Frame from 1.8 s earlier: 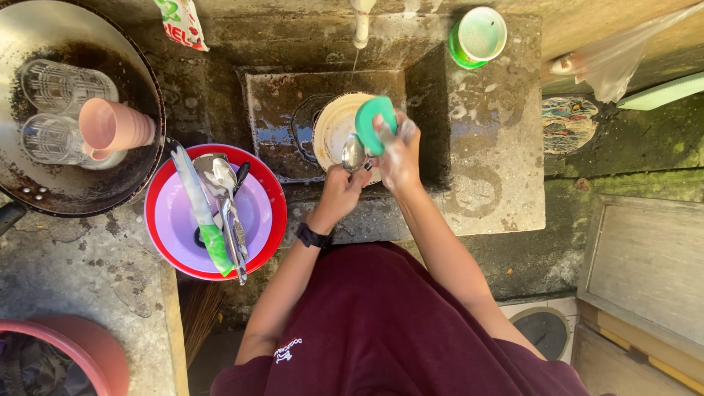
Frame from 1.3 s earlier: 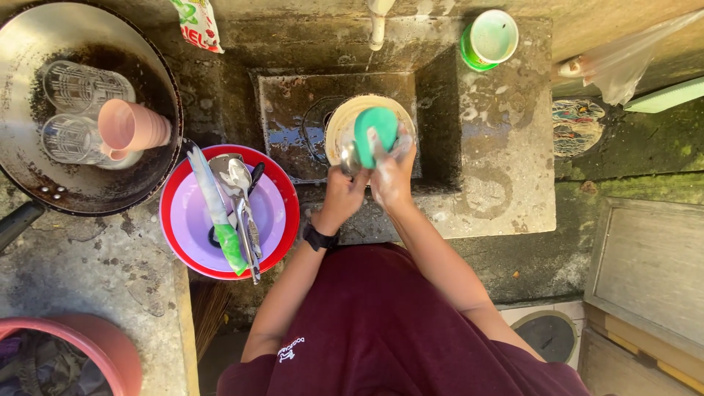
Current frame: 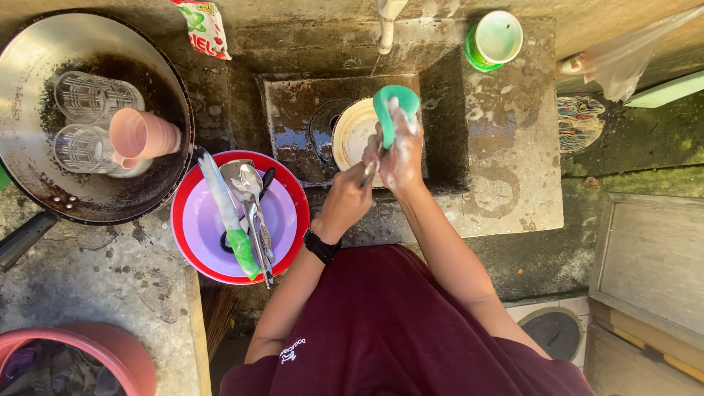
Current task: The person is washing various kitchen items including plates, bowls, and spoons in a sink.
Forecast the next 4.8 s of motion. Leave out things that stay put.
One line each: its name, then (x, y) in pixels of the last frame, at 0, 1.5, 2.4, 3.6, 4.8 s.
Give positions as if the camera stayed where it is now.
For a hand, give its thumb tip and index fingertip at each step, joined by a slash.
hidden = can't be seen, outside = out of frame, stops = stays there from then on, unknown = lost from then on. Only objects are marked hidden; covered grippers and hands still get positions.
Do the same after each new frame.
green sponge: (395, 110) (381, 151) (388, 119) (381, 106) (395, 127)
round metal serving spoon: hidden (339, 164) (339, 158) (355, 153) (355, 142)
metal spoon: (368, 173) (358, 134) (364, 152) hidden hidden
left hand: (369, 176)/(375, 170) (362, 158)/(374, 158) (366, 154)/(376, 172) (368, 160)/(374, 169) (374, 143)/(368, 161)
right hand: (397, 106)/(388, 115) (373, 153)/(375, 136) (376, 124)/(384, 102) (370, 102)/(377, 93) (378, 131)/(402, 91)

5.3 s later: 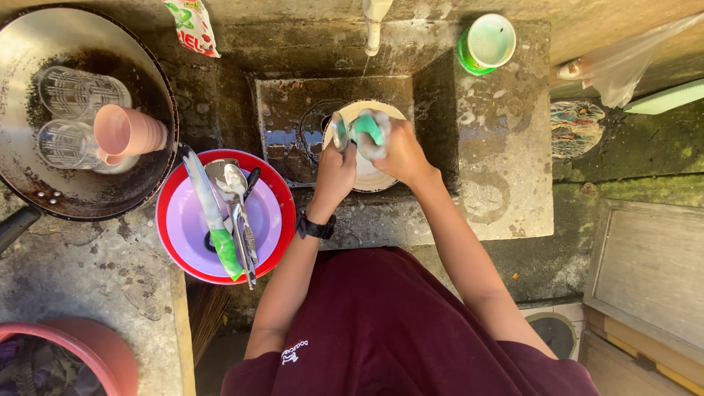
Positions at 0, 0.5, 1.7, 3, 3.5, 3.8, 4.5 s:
green sponge: (368, 130) (369, 136) (370, 150) (252, 215) (250, 198) (305, 130) (387, 106)
round metal serving spoon: (339, 143) (335, 142) (337, 147) (209, 237) (221, 221) (234, 219) (234, 219)
left hand: (353, 146)/(353, 150) (350, 143)/(348, 155) (354, 157)/(362, 166) (216, 254)/(211, 241) (219, 232)/(224, 218) (312, 199)/(319, 194) (361, 172)/(362, 190)
right hand: (364, 134)/(362, 119) (367, 146)/(364, 138) (359, 155)/(346, 140) (246, 219)/(249, 220) (237, 206)/(238, 181) (286, 128)/(297, 141) (393, 86)/(377, 98)

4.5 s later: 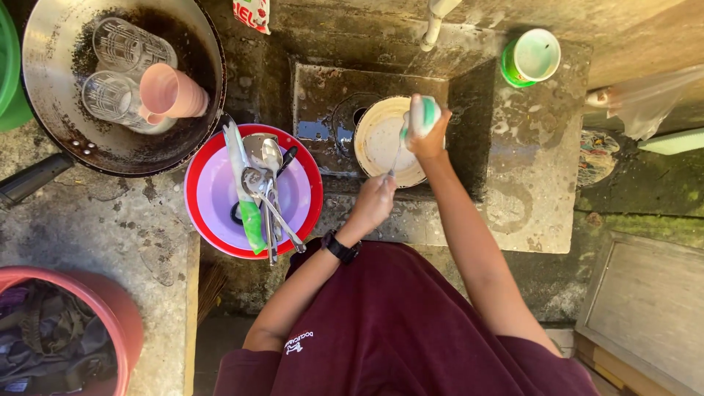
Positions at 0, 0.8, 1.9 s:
green sponge: (425, 114) (314, 183) (326, 161)
round metal serving spoon: (269, 202) (269, 202) (289, 201)
metal spoon: (397, 154) (277, 153) (286, 172)
red basin with purple plate and utensils: (253, 190) (253, 190) (268, 193)
left hand: (390, 174)/(387, 192) (292, 155)/(305, 159) (239, 241)/(212, 242)
right hand: (434, 96)/(417, 105) (313, 195)/(311, 191) (315, 174)/(309, 150)

